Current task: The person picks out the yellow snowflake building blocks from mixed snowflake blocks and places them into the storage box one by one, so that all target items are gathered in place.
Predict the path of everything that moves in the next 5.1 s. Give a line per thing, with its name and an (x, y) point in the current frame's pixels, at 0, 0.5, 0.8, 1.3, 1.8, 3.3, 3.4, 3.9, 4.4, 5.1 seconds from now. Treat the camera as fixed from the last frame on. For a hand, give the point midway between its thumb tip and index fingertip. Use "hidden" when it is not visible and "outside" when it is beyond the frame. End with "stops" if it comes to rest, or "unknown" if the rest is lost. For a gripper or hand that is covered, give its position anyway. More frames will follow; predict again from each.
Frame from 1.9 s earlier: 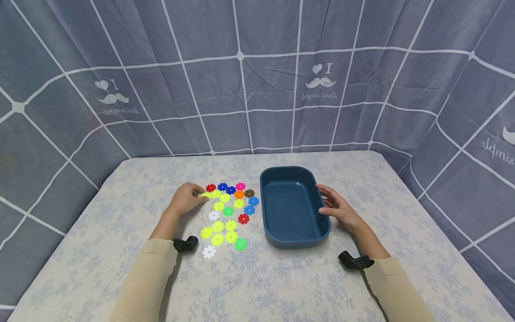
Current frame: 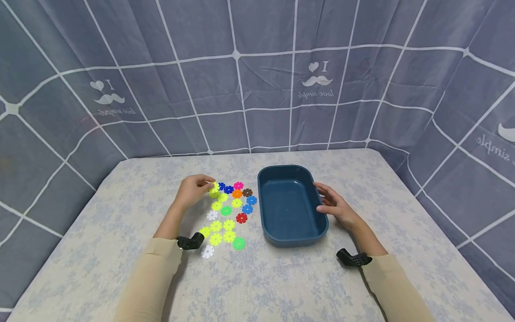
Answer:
yellow snowflake block: (215, 187) (229, 184) (234, 184) (244, 179) (257, 177) (290, 170) (291, 170) (294, 175) (296, 183) (296, 186)
left hand: (211, 184) (225, 180) (231, 180) (241, 175) (254, 172) (287, 166) (288, 167) (290, 171) (292, 180) (291, 186)

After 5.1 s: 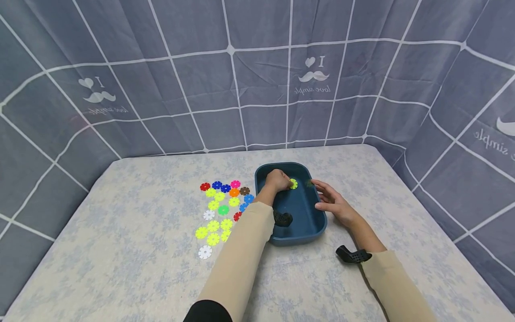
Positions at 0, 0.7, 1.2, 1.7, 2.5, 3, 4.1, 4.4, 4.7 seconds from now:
left hand: (289, 184) (285, 184) (289, 174) (285, 169) (256, 168) (230, 174) (203, 192) (207, 192) (208, 192)

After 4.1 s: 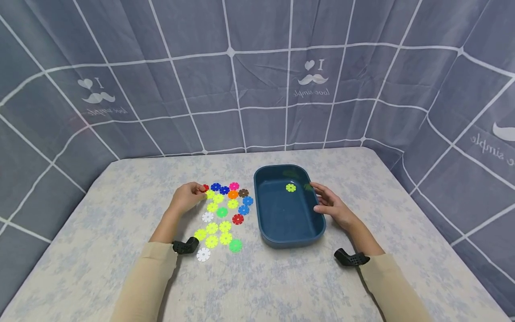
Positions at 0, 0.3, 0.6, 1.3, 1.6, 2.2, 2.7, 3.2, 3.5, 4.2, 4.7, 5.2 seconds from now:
yellow snowflake block: (210, 194) (210, 194) (210, 193) (210, 192) (210, 192) (214, 186) (223, 185) (236, 183) (243, 182) (253, 180) (262, 181) (272, 183)
left hand: (202, 194) (205, 194) (206, 194) (206, 193) (205, 191) (209, 184) (217, 183) (231, 182) (238, 180) (250, 178) (259, 177) (269, 180)

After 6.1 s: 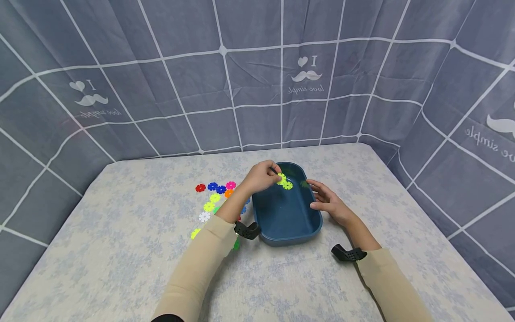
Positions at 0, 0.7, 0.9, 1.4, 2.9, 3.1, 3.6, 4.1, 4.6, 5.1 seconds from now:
yellow snowflake block: (281, 179) (290, 176) (293, 175) (294, 180) (291, 195) stops
left hand: (278, 176) (287, 173) (289, 173) (292, 179) (288, 193) (288, 192) (286, 190) (287, 185) (291, 176) (280, 172)

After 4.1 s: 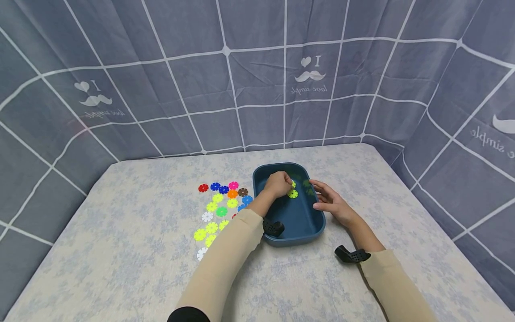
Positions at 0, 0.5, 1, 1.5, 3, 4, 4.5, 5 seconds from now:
left hand: (289, 185) (294, 176) (283, 172) (271, 172) (217, 187) (215, 198) stops

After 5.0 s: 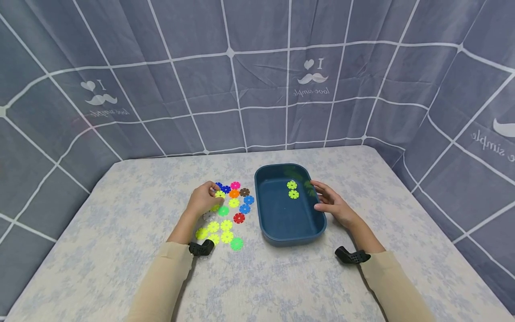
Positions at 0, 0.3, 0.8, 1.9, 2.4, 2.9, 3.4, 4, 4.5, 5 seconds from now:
yellow snowflake block: (220, 194) (220, 193) (222, 189) (237, 184) (251, 182) (261, 181) (271, 180) (282, 180) (288, 178) (294, 176)
left hand: (218, 196) (219, 193) (220, 187) (235, 183) (249, 179) (259, 178) (269, 177) (280, 177) (287, 176) (292, 173)

